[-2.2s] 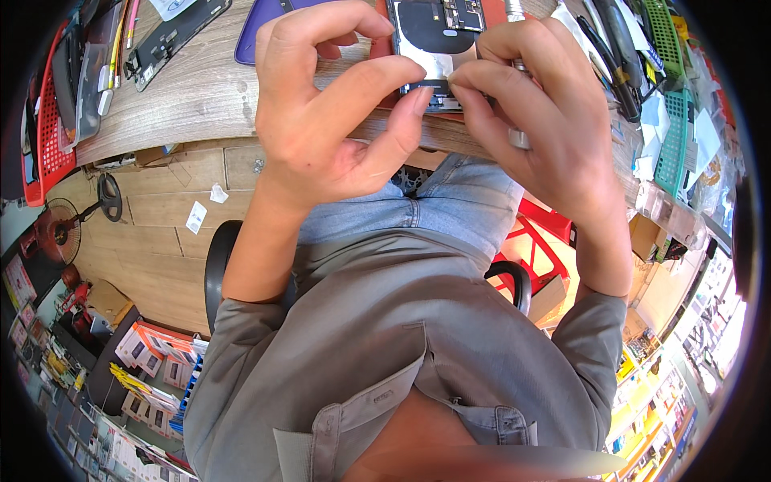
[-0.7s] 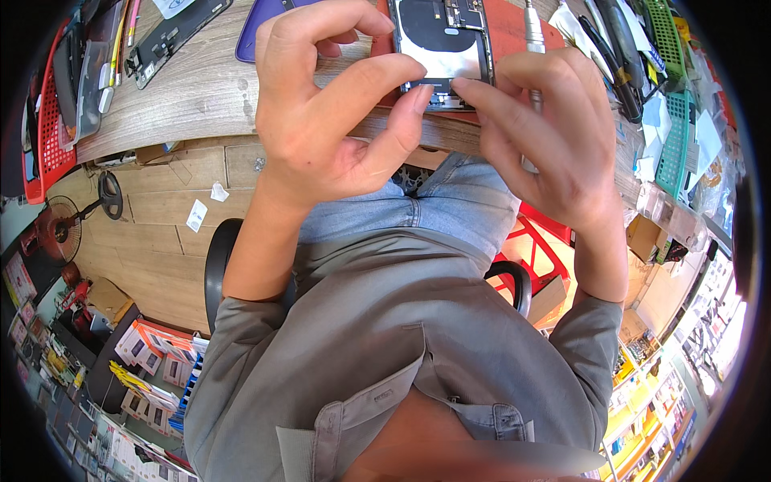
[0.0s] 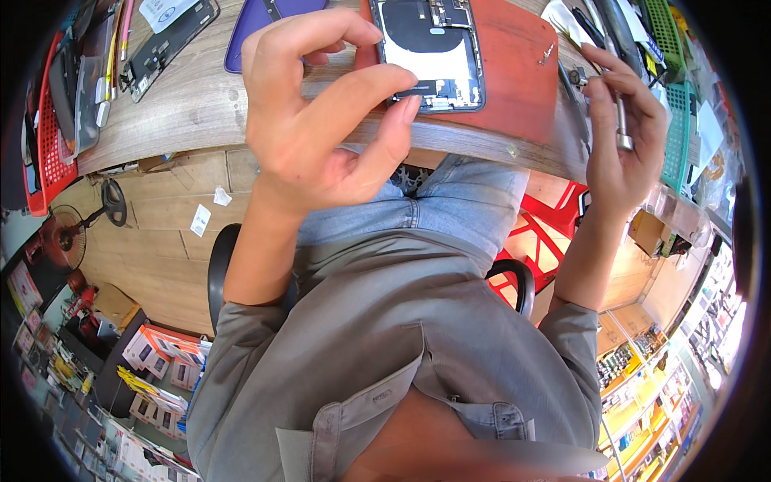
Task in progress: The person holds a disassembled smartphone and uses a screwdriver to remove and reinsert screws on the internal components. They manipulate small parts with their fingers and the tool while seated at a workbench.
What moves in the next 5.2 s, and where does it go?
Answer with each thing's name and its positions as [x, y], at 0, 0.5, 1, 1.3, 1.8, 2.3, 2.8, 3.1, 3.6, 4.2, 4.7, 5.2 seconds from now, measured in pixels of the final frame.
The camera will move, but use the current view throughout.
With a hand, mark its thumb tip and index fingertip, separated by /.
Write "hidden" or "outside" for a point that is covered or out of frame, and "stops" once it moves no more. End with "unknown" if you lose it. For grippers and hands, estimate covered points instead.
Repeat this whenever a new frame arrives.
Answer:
silver precision screwdriver: [617, 102] [575, 93] [557, 78] [557, 78] [557, 78] [557, 78] hidden hidden hidden hidden hidden hidden
dark gray precision screwdriver: hidden hidden [604, 79] [604, 79] [604, 79] [679, 144] [577, 101] [568, 100] [560, 96] stops
left hand: [397, 99]/[410, 72] [399, 118]/[418, 88] [393, 112]/[411, 76] [393, 109]/[413, 76] [402, 106]/[420, 80] [402, 110]/[421, 76] [400, 119]/[418, 79] [403, 122]/[421, 79] [406, 129]/[432, 94] [406, 124]/[433, 93] [406, 125]/[433, 94] [411, 128]/[437, 96]
right hand: [596, 84]/[609, 75] [558, 79]/[566, 49] [616, 107]/[623, 94] [618, 112]/[624, 98] [614, 124]/[615, 107] [692, 144]/[699, 114] [568, 92]/[632, 63] [551, 91]/[620, 60] [533, 91]/[610, 50] stops

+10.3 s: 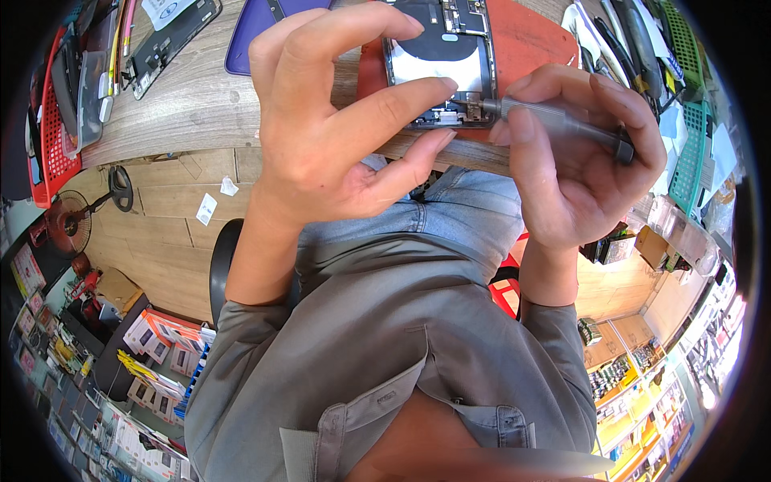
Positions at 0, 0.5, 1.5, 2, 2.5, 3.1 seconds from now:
dark gray precision screwdriver: [554, 120] [551, 121] [517, 91] [517, 90] [516, 91] [522, 86]
left hand: [419, 131]/[445, 83] [417, 104]/[434, 71] [419, 111]/[437, 75] [422, 111]/[440, 67] [412, 102]/[426, 62] [414, 102]/[425, 64]
right hand: [514, 113]/[612, 66] [511, 110]/[601, 60] [436, 93]/outside [451, 94]/[507, 2] [450, 87]/[535, 9] [468, 102]/[547, 22]

